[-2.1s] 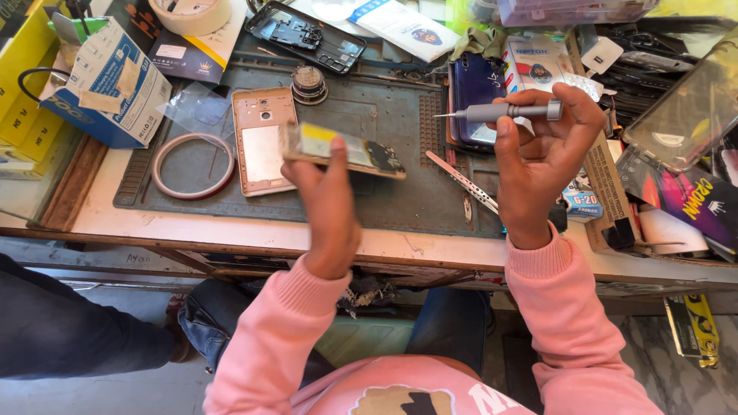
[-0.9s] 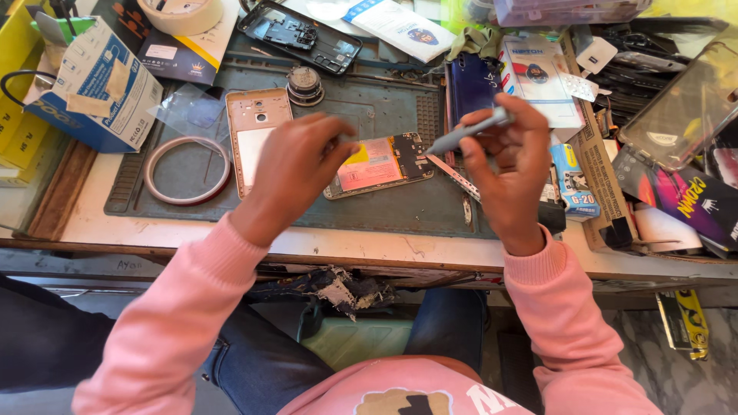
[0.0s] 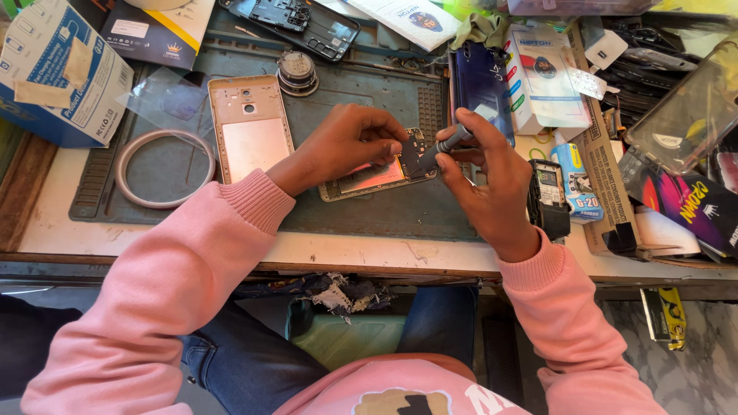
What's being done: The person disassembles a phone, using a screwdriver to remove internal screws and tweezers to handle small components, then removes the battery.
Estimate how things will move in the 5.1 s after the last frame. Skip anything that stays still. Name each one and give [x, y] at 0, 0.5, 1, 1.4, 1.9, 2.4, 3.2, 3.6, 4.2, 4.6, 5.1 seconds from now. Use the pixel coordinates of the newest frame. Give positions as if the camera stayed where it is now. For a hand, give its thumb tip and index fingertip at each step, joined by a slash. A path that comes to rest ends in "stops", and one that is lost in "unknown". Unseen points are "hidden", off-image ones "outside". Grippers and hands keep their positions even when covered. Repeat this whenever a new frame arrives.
gray precision screwdriver: [450, 141] [446, 142] [440, 145] [438, 147] [432, 153] [438, 144] [437, 146] [448, 137] [438, 149] stops
left hand: [396, 148]/[402, 139] [397, 141]/[409, 130] [422, 161]/[436, 139] [422, 175]/[429, 151] [420, 150]/[437, 150] [418, 178]/[420, 149] [425, 173]/[418, 151] [419, 157]/[431, 125] [428, 177]/[425, 148] [420, 154]/[440, 133] [426, 179]/[430, 146]
right hand: [440, 156]/[461, 113] [436, 160]/[452, 112] [427, 158]/[448, 115] [423, 164]/[446, 119] [442, 162]/[436, 127] [422, 158]/[449, 109] [418, 171]/[445, 118] [440, 150]/[460, 110] [424, 163]/[447, 125] [440, 160]/[446, 122] [417, 167]/[450, 121]

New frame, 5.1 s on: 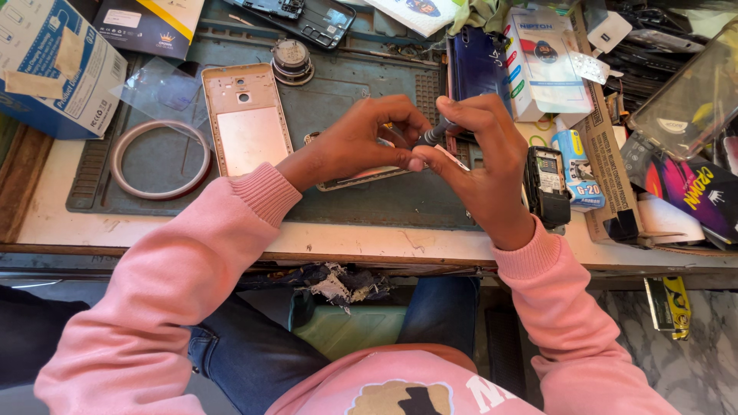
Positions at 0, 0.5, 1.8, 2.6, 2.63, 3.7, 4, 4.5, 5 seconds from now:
left hand: [423, 167]/[426, 133] [415, 142]/[417, 122] [417, 159]/[412, 136] [417, 143]/[420, 140] [416, 140]/[417, 135] [419, 156]/[406, 140] [399, 155]/[401, 134] [393, 163]/[402, 160] [397, 171]/[402, 153]
right hand: [412, 153]/[444, 106] [427, 144]/[441, 99] [431, 140]/[442, 90] [428, 139]/[447, 87] [429, 139]/[446, 88] [446, 143]/[437, 91] [437, 136]/[464, 89] [442, 132]/[470, 86] [447, 130]/[473, 89]

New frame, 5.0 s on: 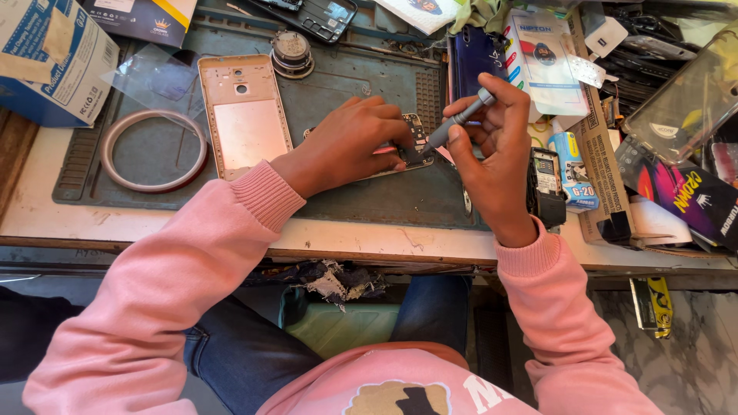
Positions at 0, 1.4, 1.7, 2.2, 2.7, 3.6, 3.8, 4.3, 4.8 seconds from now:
gray precision screwdriver: [453, 124] [470, 176] [494, 171] [506, 167] [481, 141] [463, 137] [473, 119] [445, 113] [419, 175]
left hand: [400, 168]/[405, 151] [405, 189]/[407, 177] [405, 191]/[406, 180] [413, 175]/[420, 169] [362, 151]/[375, 127] [381, 180]/[384, 145] [383, 177]/[381, 131] [382, 177]/[376, 138] [382, 176]/[378, 138]
right hand: [453, 128]/[481, 87] [468, 185]/[516, 166] [491, 179]/[541, 168] [504, 175]/[556, 163] [478, 151]/[523, 111] [461, 141]/[495, 103] [472, 126]/[509, 92] [445, 117]/[471, 78] [412, 192]/[413, 183]

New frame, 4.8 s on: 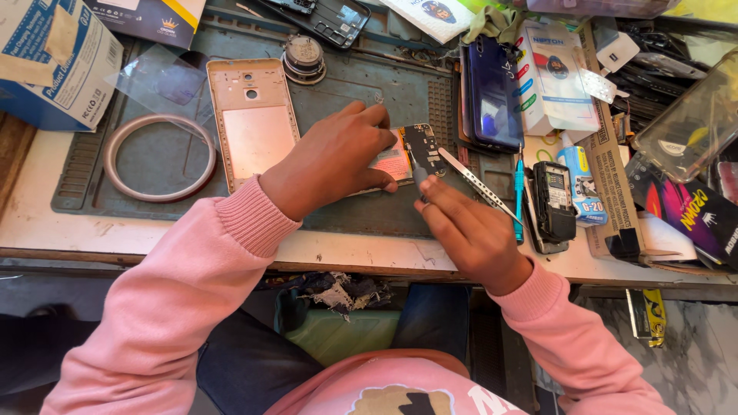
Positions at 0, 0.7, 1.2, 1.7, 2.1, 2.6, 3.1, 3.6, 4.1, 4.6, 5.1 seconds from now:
gray precision screwdriver: [431, 191] [443, 179] [404, 67] [387, 54] [392, 59] [399, 85] [409, 105] [410, 105] [411, 107] [403, 89] [357, 34]
perforated metal tweezers: [477, 184] [477, 184] [479, 170] [477, 189] [458, 185] [449, 198] [439, 192] [435, 195] [433, 195] [465, 193] [507, 205]
left hand: [391, 189]/[388, 150] [412, 189]/[453, 140] [390, 98]/[383, 97] [381, 85]/[372, 87] [381, 91]/[371, 92] [386, 106]/[376, 108] [391, 123]/[380, 115] [393, 122]/[380, 116] [392, 123]/[379, 116] [387, 111]/[375, 107] [368, 61]/[348, 73]
right hand: [423, 208]/[426, 200] [435, 193]/[460, 194] [475, 183]/[485, 171] [465, 190]/[479, 184] [451, 190]/[461, 186] [442, 201]/[454, 198] [432, 203]/[444, 197] [429, 206]/[441, 196] [426, 203]/[438, 195] [456, 199]/[472, 199] [496, 204]/[506, 192]

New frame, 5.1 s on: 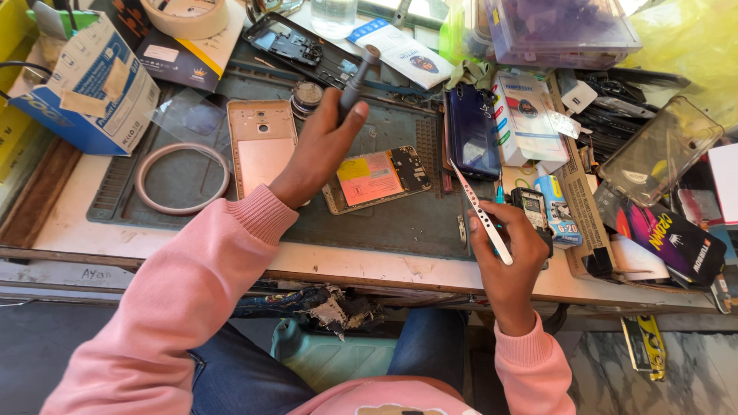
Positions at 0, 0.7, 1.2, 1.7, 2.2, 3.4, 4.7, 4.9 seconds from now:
gray precision screwdriver: [354, 86] [366, 109] [371, 115] [371, 114] [369, 113] [353, 91] [424, 169] [437, 182]
perforated metal tweezers: [482, 214] [433, 178] [444, 166] [445, 162] [446, 163] [487, 224] hidden hidden
left hand: [363, 106]/[347, 116] [370, 161]/[346, 134] [370, 165]/[349, 135] [369, 166]/[349, 136] [369, 166]/[348, 137] [363, 116]/[334, 116] [397, 184]/[390, 153] [359, 168]/[365, 141]
right hand: [474, 217]/[481, 205] [427, 184]/[430, 171] [447, 173]/[440, 161] [454, 168]/[446, 155] [454, 167]/[447, 156] [472, 233]/[485, 218] [435, 173]/[435, 159] [444, 178]/[440, 173]

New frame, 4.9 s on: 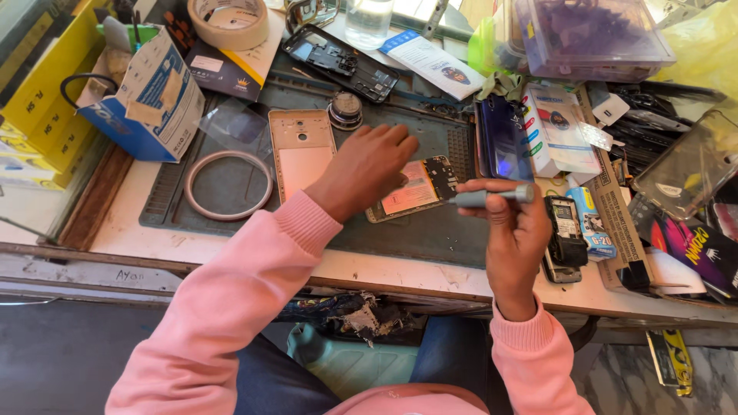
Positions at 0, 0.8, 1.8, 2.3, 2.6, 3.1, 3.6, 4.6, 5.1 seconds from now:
gray precision screwdriver: [487, 198] [466, 200] [451, 185] [454, 182] [453, 186] [447, 191] [452, 184] [445, 177] [443, 172]
left hand: [399, 181]/[407, 154] [404, 184]/[407, 163] [431, 196]/[443, 199] [428, 187]/[445, 168] [431, 195]/[451, 170] [429, 196]/[443, 190] [435, 183]/[454, 172] [429, 204]/[444, 157] [433, 205]/[450, 155]
right hand: [496, 195]/[488, 189] [466, 195]/[461, 191] [443, 187]/[451, 149] [437, 191]/[462, 146] [447, 193]/[456, 152] [439, 201]/[440, 159] [448, 175]/[456, 144] [435, 189]/[448, 148] [432, 190]/[457, 144]

